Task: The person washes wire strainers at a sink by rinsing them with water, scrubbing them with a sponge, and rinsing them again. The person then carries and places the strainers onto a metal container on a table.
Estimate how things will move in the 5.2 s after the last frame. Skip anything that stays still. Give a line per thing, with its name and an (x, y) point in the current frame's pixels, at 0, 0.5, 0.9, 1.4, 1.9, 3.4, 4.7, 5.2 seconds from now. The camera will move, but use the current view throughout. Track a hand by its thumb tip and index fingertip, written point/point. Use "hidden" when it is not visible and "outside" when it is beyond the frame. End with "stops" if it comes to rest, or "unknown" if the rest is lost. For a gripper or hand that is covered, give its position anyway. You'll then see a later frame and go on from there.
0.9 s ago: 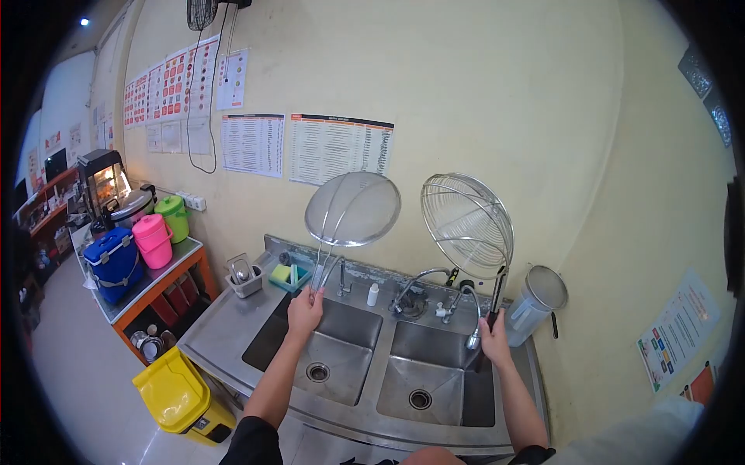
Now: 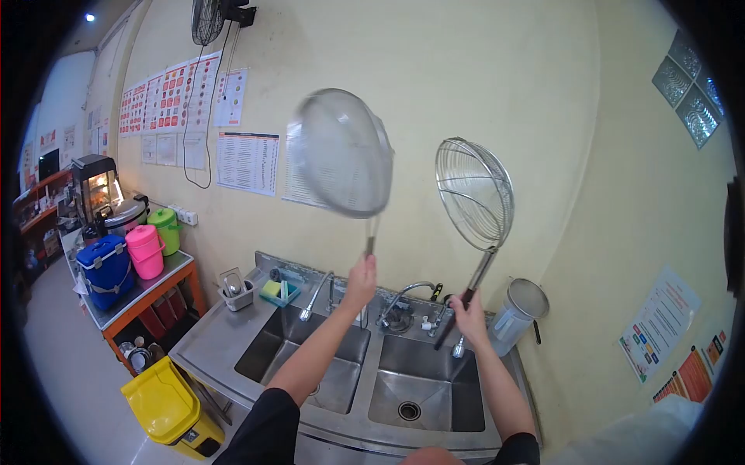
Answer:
fine mesh strainer with wire handle: (347, 163) (374, 192) (127, 341) hidden hidden hidden hidden hidden
wire spider strainer with dark handle: (476, 203) (471, 200) (298, 239) (76, 370) hidden hidden hidden hidden
left hand: (369, 258)/(370, 265) (354, 284)/(352, 285) (137, 443)/(142, 444) unknown
right hand: (454, 298)/(462, 295) (421, 297)/(426, 294) (370, 313)/(377, 308) (89, 369)/(91, 365) unknown

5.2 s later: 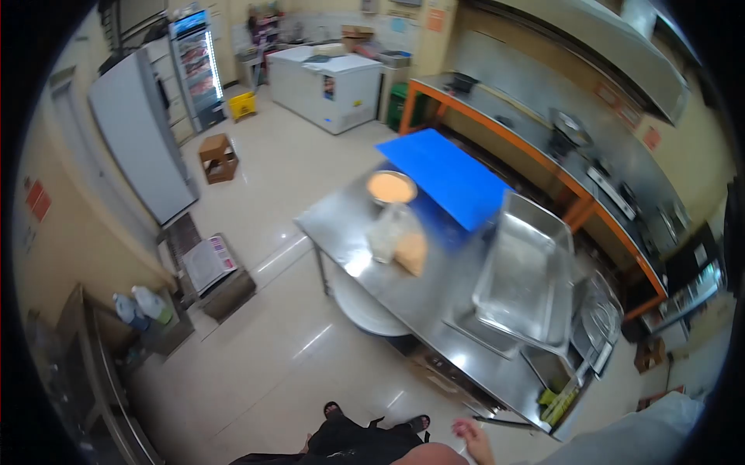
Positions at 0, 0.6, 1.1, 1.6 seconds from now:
left hand: (293, 425)/(299, 431) (231, 285)/(235, 290) (217, 244)/(221, 247) (211, 127)/(213, 130)
right hand: (460, 425)/(455, 421) (316, 286)/(318, 284) (236, 154)/(236, 159) (283, 138)/(285, 143)

